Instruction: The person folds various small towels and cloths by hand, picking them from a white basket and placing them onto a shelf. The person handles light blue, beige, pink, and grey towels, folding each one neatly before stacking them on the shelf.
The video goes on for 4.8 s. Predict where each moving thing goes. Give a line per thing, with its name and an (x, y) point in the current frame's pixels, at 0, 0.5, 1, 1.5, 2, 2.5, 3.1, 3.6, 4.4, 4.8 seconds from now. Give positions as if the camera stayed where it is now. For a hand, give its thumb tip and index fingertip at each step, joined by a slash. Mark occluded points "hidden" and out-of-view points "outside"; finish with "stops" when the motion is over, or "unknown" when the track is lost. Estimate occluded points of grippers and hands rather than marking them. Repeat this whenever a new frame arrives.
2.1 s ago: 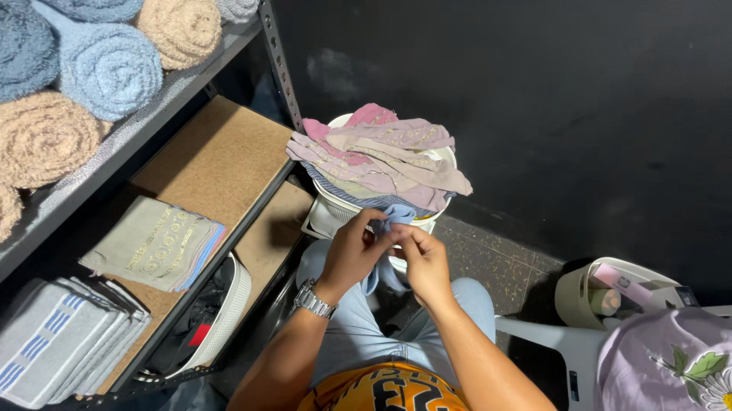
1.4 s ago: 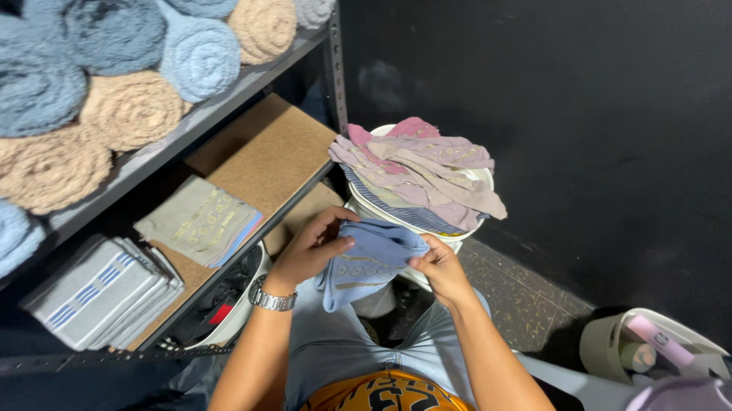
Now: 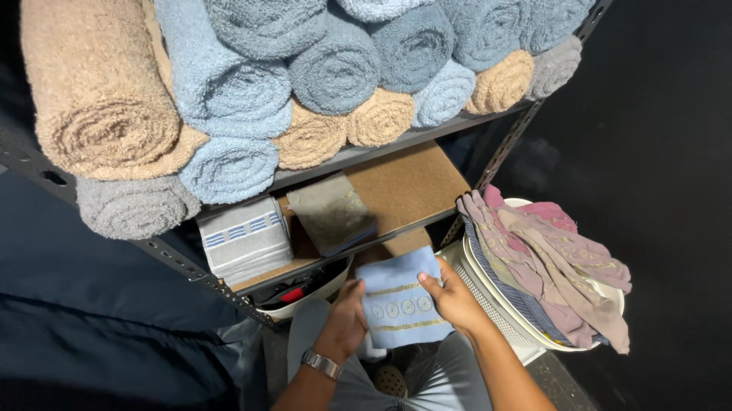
light blue towel with gold trim: (403, 300) (403, 303) (354, 241) (344, 223) (343, 219) (334, 213) stops
beige towel with gold trim: (568, 280) (568, 280) (568, 280) (568, 280) (568, 280) (568, 280) (560, 281) (536, 320) (618, 399) (570, 369)
left hand: (362, 288)/(364, 290) (364, 289)/(387, 285) (312, 224)/(302, 226) (305, 218)/(312, 220) (321, 223)/(297, 218) (399, 265)/(366, 246) (487, 324)/(477, 289) (506, 360)/(525, 344) outside/(651, 409) (637, 345)/(631, 347)
right hand: (423, 281)/(419, 262) (425, 277)/(416, 266) (391, 240)/(381, 219) (363, 204)/(361, 204) (385, 227)/(385, 204) (525, 282)/(526, 275) (558, 316)/(564, 306) (553, 392)/(558, 381) outside/(695, 409) outside

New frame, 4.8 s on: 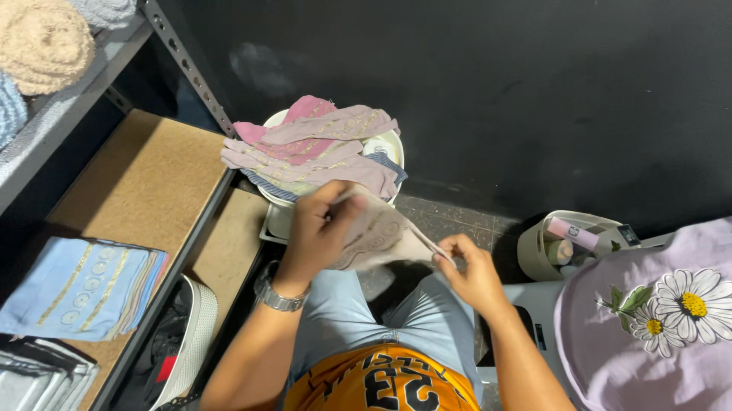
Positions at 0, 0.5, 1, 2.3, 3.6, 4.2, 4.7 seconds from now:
beige towel with gold trim: (375, 234) (379, 252) (346, 277) (261, 260) (343, 224) (506, 323) (479, 323)
left hand: (362, 203)/(365, 205) (329, 258)/(338, 249) (313, 264)/(320, 255) (268, 318)/(252, 336) (230, 251)/(228, 244) (310, 368)/(317, 364) (474, 313)/(450, 266)
right hand: (437, 266)/(441, 255) (471, 206)/(466, 198) (350, 250)/(342, 217) (238, 232)/(228, 219) (444, 164)/(443, 155) (633, 188)/(642, 201) (463, 268)/(464, 255)

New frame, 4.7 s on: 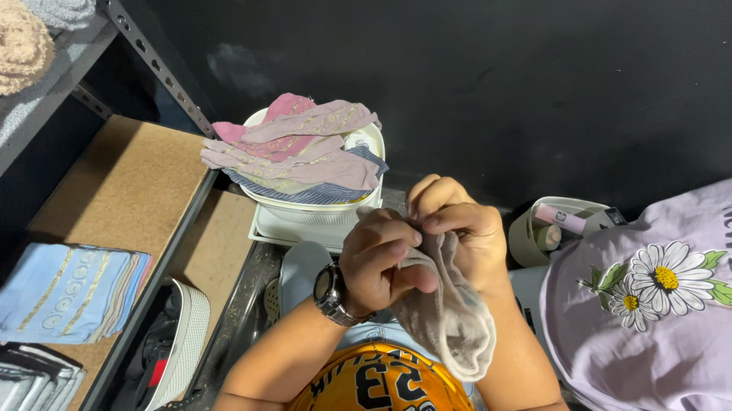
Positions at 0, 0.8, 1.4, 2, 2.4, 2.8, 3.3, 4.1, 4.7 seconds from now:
beige towel with gold trim: (446, 303) (395, 285) (272, 247) (167, 284) (183, 326) (169, 318) (152, 335) (89, 292) (76, 293)
left hand: (439, 292)/(410, 246) (360, 265)/(386, 206) (229, 217)/(209, 214) (187, 290)/(140, 275) (155, 320)/(117, 310) (128, 354)/(102, 340) (76, 358)/(39, 346) outside/(20, 320) outside
right hand: (426, 249)/(427, 237) (364, 225)/(388, 225) (294, 271)/(305, 232) (238, 275)/(227, 253) (209, 315)/(200, 299) (184, 294)/(174, 274) (186, 307)/(162, 277) (60, 256)/(57, 256) (61, 253)/(83, 246)

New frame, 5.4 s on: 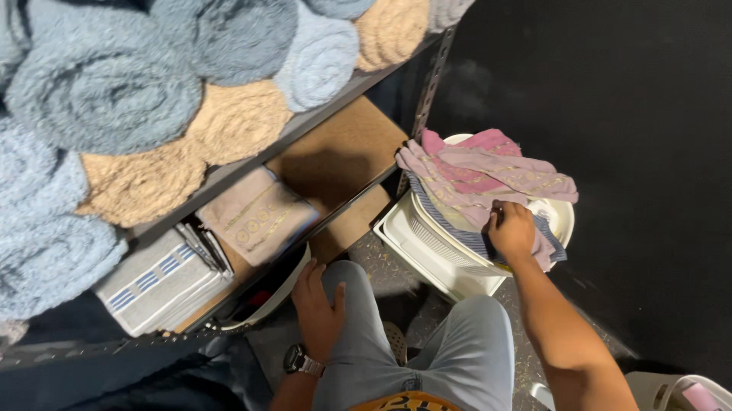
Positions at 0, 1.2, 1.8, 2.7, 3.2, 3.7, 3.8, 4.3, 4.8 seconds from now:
mauve towel with gold trim: (515, 175) (510, 249) (467, 324) (450, 337) (413, 302) (369, 270) (370, 270) (397, 324) (420, 327)
left hand: (343, 289)/(325, 270) (476, 293)/(486, 276) (471, 366)/(470, 334) (465, 335)/(472, 314) (355, 322)/(348, 314) (263, 312)/(256, 301) (258, 323)/(261, 317) (363, 366)/(372, 351) (431, 341)/(432, 322)
right hand: (493, 216)/(494, 207) (482, 306)/(488, 296) (491, 356)/(507, 358) (468, 331)/(470, 312) (499, 274)/(499, 274) (480, 241)/(478, 242) (492, 239)/(494, 240) (439, 267)/(446, 242) (435, 323)/(440, 302)

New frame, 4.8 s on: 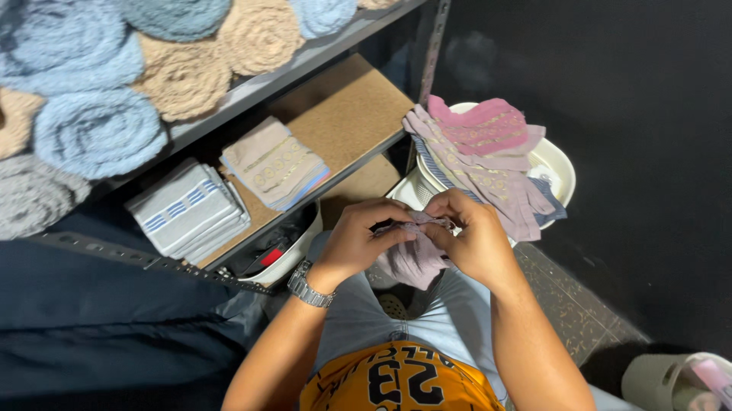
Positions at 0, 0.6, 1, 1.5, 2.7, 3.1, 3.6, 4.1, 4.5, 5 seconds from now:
mauve towel with gold trim: (414, 253) (451, 232) (502, 240) (558, 218) (483, 271) (485, 234) (419, 212) (370, 208) (342, 209) (338, 236)
left hand: (416, 238)/(418, 223) (430, 213)/(433, 201) (481, 213)/(488, 190) (520, 183)/(531, 161) (487, 259)/(500, 251) (430, 201)/(453, 204) (385, 200)/(385, 194) (325, 197)/(328, 183) (293, 200)/(296, 195) (305, 232)/(309, 224)
right hand: (423, 234)/(428, 215) (501, 256)/(495, 264) (547, 267)/(551, 271) (549, 280)/(554, 281) (530, 268)/(525, 270) (519, 237)/(522, 224) (462, 207)/(483, 179) (417, 205)/(423, 177) (389, 192)/(391, 185) (369, 192)/(366, 191)

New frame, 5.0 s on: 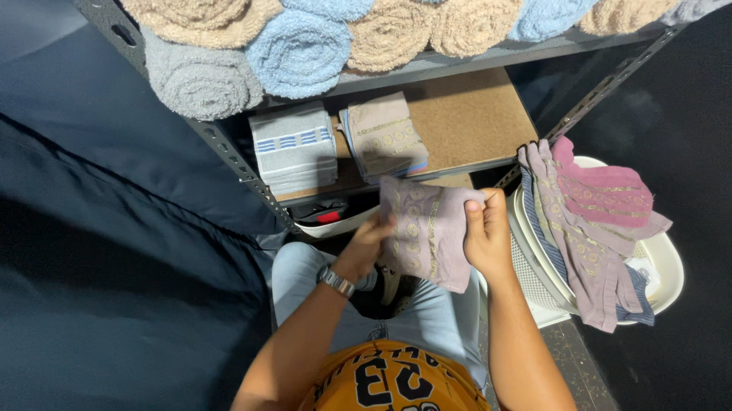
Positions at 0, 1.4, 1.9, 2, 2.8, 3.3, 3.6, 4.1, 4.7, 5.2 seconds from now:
mauve towel with gold trim: (426, 232) (448, 241) (471, 156) (467, 151) (471, 132) (469, 132) (461, 133) stops
dark pink towel with gold trim: (605, 192) (605, 192) (605, 192) (605, 192) (605, 192) (605, 192) (605, 192) (620, 186) (581, 249) (573, 276)
left hand: (399, 214)/(398, 206) (428, 254)/(425, 241) (467, 187)/(476, 184) (470, 177)/(481, 171) (464, 156)/(464, 150) (436, 166)/(434, 162) (432, 180)/(434, 167) (482, 204)/(479, 195) (561, 254)/(552, 237) (570, 263)/(555, 252)
right hand: (479, 205)/(476, 203) (487, 233)/(486, 221) (473, 126)/(468, 127) (466, 121)/(470, 128) (450, 177)/(449, 159) (435, 183)/(442, 147) (476, 174)/(495, 145) (581, 208)/(581, 211) (560, 292)/(562, 290) (548, 323)/(548, 316)

